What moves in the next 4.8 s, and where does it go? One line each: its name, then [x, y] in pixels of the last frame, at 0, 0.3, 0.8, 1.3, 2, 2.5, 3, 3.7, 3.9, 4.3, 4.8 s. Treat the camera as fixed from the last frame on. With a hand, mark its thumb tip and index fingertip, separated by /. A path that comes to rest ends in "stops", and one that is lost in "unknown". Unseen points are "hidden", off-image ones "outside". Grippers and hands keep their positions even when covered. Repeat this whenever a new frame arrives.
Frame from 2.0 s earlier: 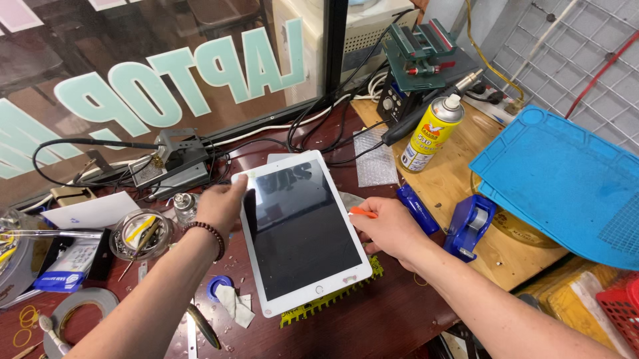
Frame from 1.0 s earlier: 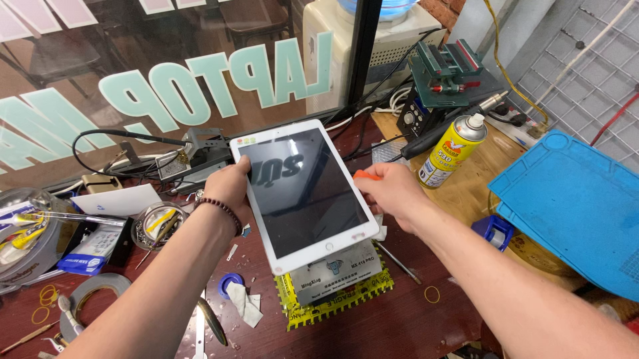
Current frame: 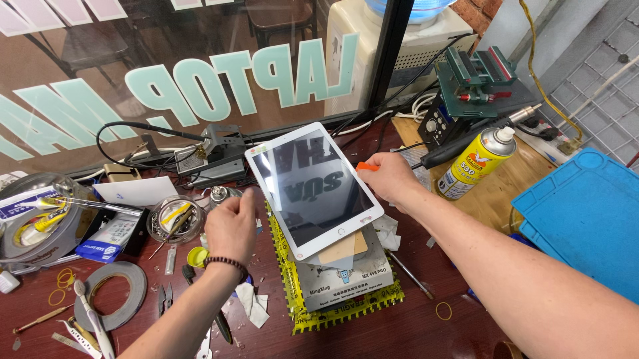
white tablet: [313, 189] [314, 188] [313, 175] [313, 178] [313, 179] [314, 179] [314, 178] [315, 178] [315, 178] [312, 186] [313, 188]
orange pry tool: [368, 167] [368, 168] [364, 166] [357, 164] [367, 164] [363, 163] [364, 163] [373, 171] [374, 173] [373, 179] [384, 182]
left hand: [252, 197]/[253, 208] [303, 219]/[297, 205] [369, 223]/[343, 189] [369, 224]/[344, 184] [369, 223]/[342, 183] [371, 224]/[344, 182] [372, 224]/[346, 185] [373, 224]/[348, 183] [371, 223]/[357, 175] [364, 232]/[362, 178] [362, 233]/[363, 177]
right hand: [359, 172]/[362, 178] [359, 172]/[362, 176] [357, 169]/[362, 171] [356, 172]/[360, 167] [358, 171]/[360, 175] [360, 167]/[364, 168] [362, 170]/[366, 176] [368, 180]/[373, 184] [370, 180]/[372, 187] [370, 184]/[374, 182] [375, 185]/[374, 191]

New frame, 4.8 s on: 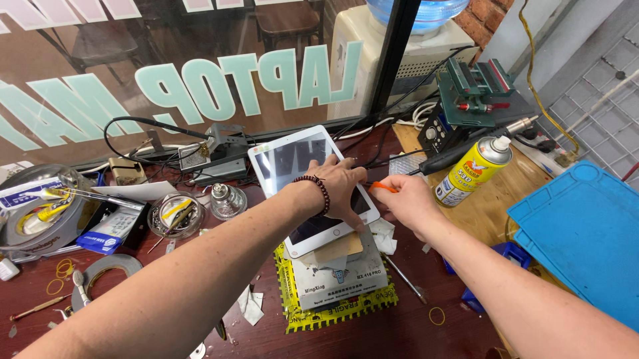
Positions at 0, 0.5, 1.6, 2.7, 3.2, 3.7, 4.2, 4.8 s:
white tablet: [313, 189] [312, 190] [318, 209] [321, 218] [326, 218] [323, 219] [316, 227] [316, 229]
orange pry tool: [382, 187] [377, 183] [386, 204] [374, 194] [381, 195] [376, 195] [370, 200] [363, 187]
left hand: [359, 236]/[362, 181] [353, 238]/[356, 183] [272, 194]/[282, 195] [285, 204]/[288, 201] [292, 204]/[292, 200] [275, 182]/[257, 155] [333, 158]/[340, 154] [331, 157]/[341, 156]
right hand: [374, 190]/[373, 196] [369, 186]/[371, 191] [375, 204]/[375, 210] [368, 196]/[372, 199] [374, 197]/[378, 202] [369, 199]/[375, 205] [361, 197]/[365, 206] [355, 180]/[355, 191]

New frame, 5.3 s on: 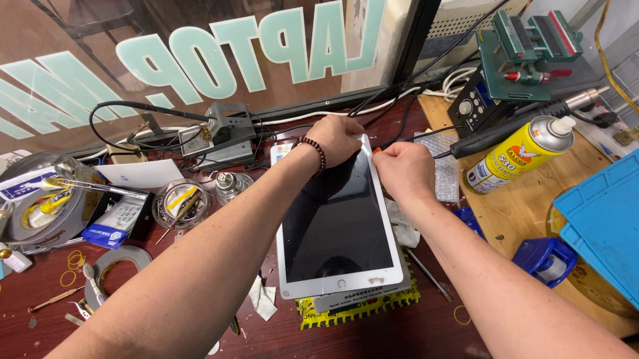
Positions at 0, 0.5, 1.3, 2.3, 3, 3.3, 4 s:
orange pry tool: [377, 151] [374, 147] [372, 137] [390, 144] stops
left hand: [356, 143]/[361, 133] [348, 139]/[362, 133] [346, 142]/[362, 135] [374, 157]/[372, 144] [382, 176]/[372, 143] [381, 177]/[372, 144] [383, 185]/[363, 149]
right hand: [377, 157]/[379, 165] [375, 148]/[374, 157] [374, 143]/[372, 149] [387, 151]/[387, 156] [385, 149]/[390, 155] [384, 148]/[386, 152] [385, 149]/[385, 150]

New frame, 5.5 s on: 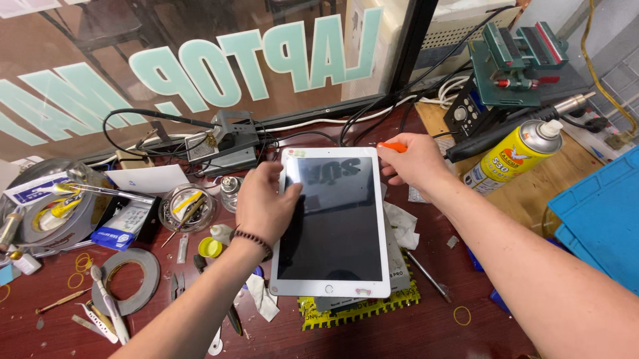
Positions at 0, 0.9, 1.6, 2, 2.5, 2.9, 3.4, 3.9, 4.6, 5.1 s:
white tablet: [330, 218] [342, 209] [328, 215] [328, 222] [333, 230] [333, 230] [333, 230] [333, 230] [333, 230] [339, 222]
light blue pry card: hidden [256, 215] [256, 215] [256, 215] [256, 215] [249, 215] [247, 198] [244, 173] [235, 168] [354, 117]
left hand: [297, 187]/[279, 172] [278, 249]/[282, 244] [286, 214]/[290, 218] [278, 225]/[286, 228] [262, 264]/[262, 270] [269, 223]/[268, 214] [275, 208]/[274, 205] [242, 174]/[250, 180] [236, 211]/[240, 208] [312, 202]/[298, 194]
right hand: [379, 148]/[380, 152] [423, 171]/[420, 166] [396, 198]/[394, 201] [365, 194]/[370, 190] [374, 192]/[376, 185] [404, 199]/[403, 191] [412, 162]/[409, 164] [251, 164]/[255, 168] [250, 170]/[245, 161] [361, 117]/[357, 108]

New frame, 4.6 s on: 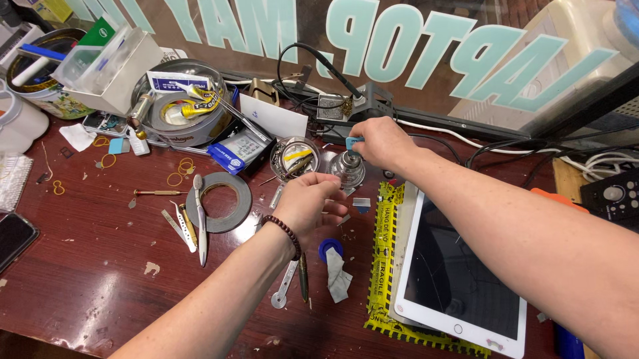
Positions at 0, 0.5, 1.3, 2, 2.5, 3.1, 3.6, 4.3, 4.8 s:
white tablet: [469, 264] [461, 249] [455, 259] [454, 264] stops
light blue pry card: [354, 144] [505, 149] [496, 176] [496, 177] [494, 177] [495, 179] [503, 186] [445, 167] [503, 184]
left hand: [336, 184]/[338, 183] [411, 210]/[393, 194] [402, 219]/[379, 177] [398, 223]/[388, 181] [397, 223]/[387, 183] [398, 224]/[386, 182] [411, 215]/[393, 179] [417, 218]/[395, 180] [417, 216]/[399, 177]
right hand: [354, 149]/[351, 138] [506, 152]/[503, 140] [490, 177]/[488, 164] [487, 179]/[484, 170] [485, 178]/[482, 168] [485, 180]/[482, 170] [485, 185]/[484, 176] [429, 166]/[430, 158] [488, 188]/[487, 179]

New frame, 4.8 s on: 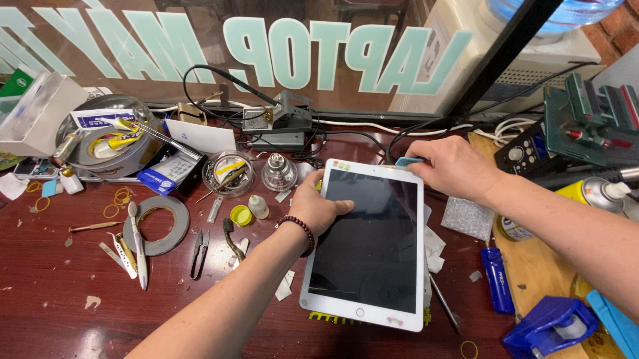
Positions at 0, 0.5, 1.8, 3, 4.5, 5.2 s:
light blue pry card: [408, 162] [405, 155] [413, 163] [394, 162] [349, 147] [349, 145]
right hand: [407, 169]/[405, 161] [404, 162]/[401, 158] [414, 170]/[413, 162] [396, 166]/[395, 159] [349, 154]/[348, 149] [347, 153]/[343, 145]

